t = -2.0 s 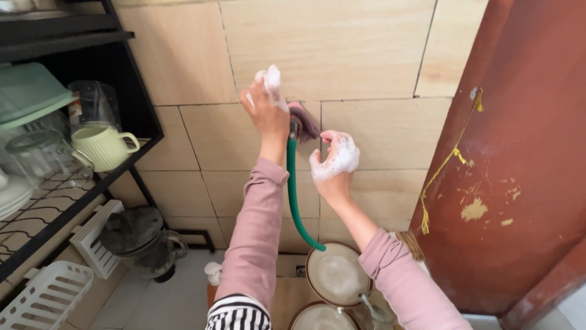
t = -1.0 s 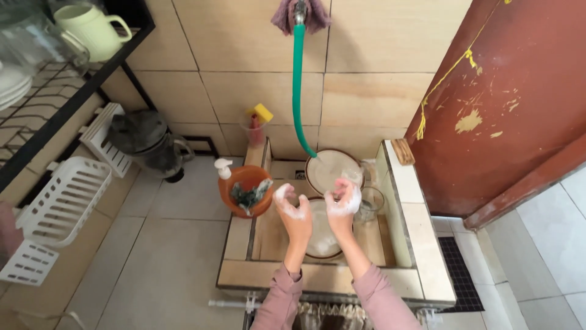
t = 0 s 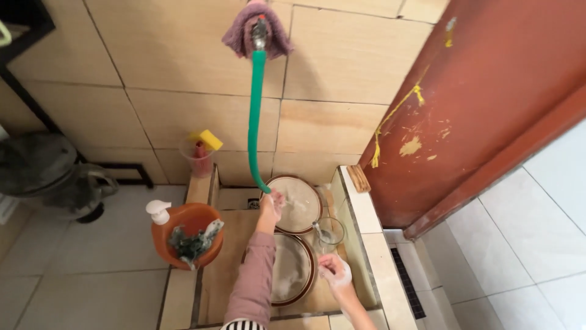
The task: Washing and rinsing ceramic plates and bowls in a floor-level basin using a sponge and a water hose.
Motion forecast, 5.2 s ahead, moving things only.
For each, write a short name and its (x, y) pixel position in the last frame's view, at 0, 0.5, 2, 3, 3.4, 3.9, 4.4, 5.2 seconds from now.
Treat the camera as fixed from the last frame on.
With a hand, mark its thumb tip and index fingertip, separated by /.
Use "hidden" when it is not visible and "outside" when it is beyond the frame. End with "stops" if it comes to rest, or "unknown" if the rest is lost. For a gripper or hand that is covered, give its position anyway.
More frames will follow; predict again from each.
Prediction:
green water hose: (254, 125) (254, 125) (251, 154) (254, 167) (248, 180) (243, 193) (241, 195) (243, 181)
left hand: (277, 192)/(277, 187) (274, 175)/(274, 177) (273, 227)/(263, 217) (265, 234)/(255, 226) (255, 231)/(246, 225) (255, 234)/(245, 228) (258, 239)/(249, 230) (266, 240)/(257, 232)
right hand: (320, 268)/(318, 263) (314, 265)/(313, 260) (277, 271)/(278, 258) (264, 267)/(268, 269) (254, 287)/(260, 277) outside/(235, 321) (282, 311)/(289, 305) (271, 279)/(274, 265)

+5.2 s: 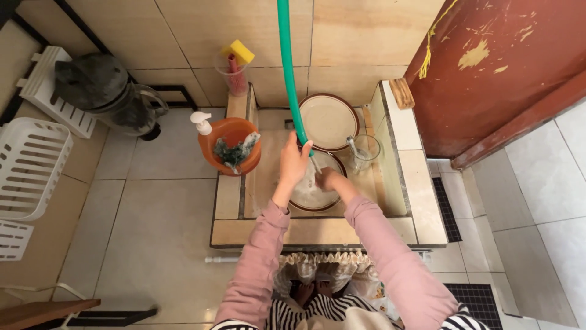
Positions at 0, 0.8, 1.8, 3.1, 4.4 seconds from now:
green water hose: (287, 72) (288, 52) (294, 41) stops
brown-rimmed ceramic plate: (314, 182) (314, 182) (314, 182) (320, 174) (327, 182)
left hand: (311, 142)/(302, 136) (305, 138)/(296, 135) (320, 144)/(318, 142) (302, 129)/(294, 122) (306, 132)/(297, 125)
right hand: (315, 187)/(318, 176) (304, 159)/(309, 162) (315, 131)/(304, 116) (339, 191)/(331, 186) (330, 170)/(331, 162)

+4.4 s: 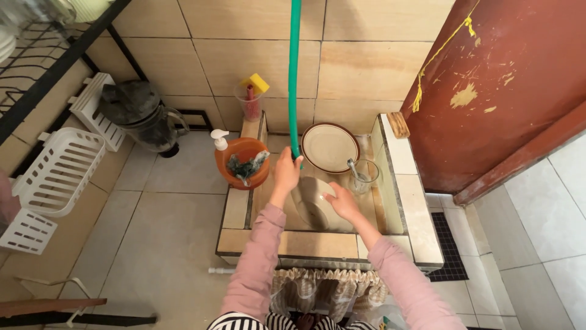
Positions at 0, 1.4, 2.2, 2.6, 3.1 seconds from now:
right hand: (323, 194)/(325, 187) (330, 185)/(333, 181) (321, 198)/(324, 184) (323, 217)/(313, 210) (329, 217)/(318, 214)

